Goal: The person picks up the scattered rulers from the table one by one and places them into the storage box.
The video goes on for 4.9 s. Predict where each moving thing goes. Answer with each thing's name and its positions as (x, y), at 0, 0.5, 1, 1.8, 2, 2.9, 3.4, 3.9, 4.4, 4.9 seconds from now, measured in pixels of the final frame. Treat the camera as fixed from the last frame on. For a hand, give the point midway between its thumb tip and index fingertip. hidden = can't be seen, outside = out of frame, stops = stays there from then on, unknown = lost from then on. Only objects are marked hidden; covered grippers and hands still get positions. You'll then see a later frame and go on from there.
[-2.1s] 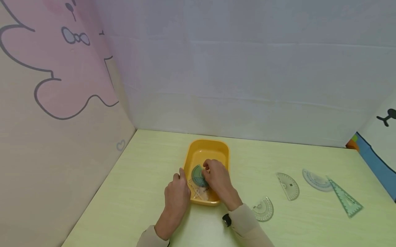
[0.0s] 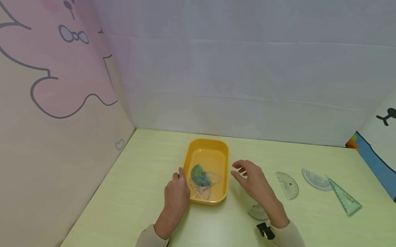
right hand: (231, 170) (239, 177) (245, 185) (252, 196) (253, 199) (257, 214) (258, 212) (259, 212) (260, 210) (260, 209)

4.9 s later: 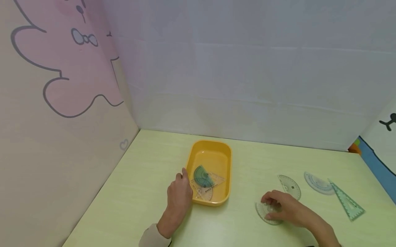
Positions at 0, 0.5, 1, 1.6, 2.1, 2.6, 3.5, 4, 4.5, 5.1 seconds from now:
clear plastic protractor: (267, 213) (268, 214) (267, 212) (265, 207) (264, 198) (261, 189) (255, 175) (252, 170) (247, 166) (236, 162)
right hand: (262, 210) (264, 206) (264, 205) (263, 199) (264, 192) (263, 184) (258, 170) (256, 167) (249, 161) (238, 157)

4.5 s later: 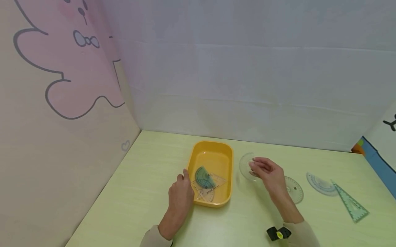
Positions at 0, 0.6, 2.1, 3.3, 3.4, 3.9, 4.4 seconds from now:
clear plastic protractor: (248, 167) (238, 162) (217, 160) (209, 166) (208, 167) (205, 170) (204, 170)
right hand: (251, 162) (240, 157) (218, 154) (208, 162) (207, 163) stops

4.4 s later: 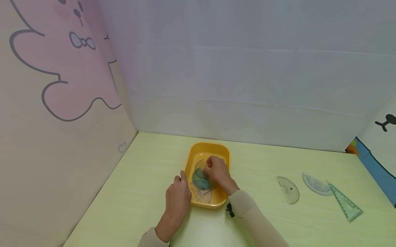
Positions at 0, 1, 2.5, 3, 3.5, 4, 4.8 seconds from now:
right hand: (204, 167) (208, 159) (238, 157) (249, 161) (261, 167) (272, 170) (286, 179)

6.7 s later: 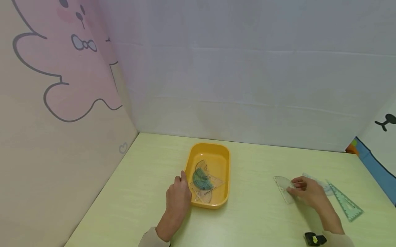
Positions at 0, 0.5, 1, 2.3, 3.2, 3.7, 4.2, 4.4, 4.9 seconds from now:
clear plastic protractor: (285, 189) (284, 188) (281, 183) (270, 171) (261, 165) (256, 163) (248, 162) (247, 161) (238, 160)
right hand: (289, 185) (289, 181) (286, 179) (275, 167) (268, 161) (261, 161) (253, 159) (252, 158) (244, 157)

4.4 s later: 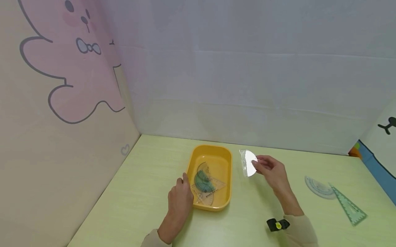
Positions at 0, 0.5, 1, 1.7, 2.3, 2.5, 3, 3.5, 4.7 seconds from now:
clear plastic protractor: (249, 163) (240, 162) (234, 161) (227, 161) (220, 161) (219, 161) (215, 163) (212, 166) (210, 171)
right hand: (253, 160) (245, 159) (240, 158) (231, 157) (224, 157) (223, 156) (218, 155) (214, 157) (214, 162)

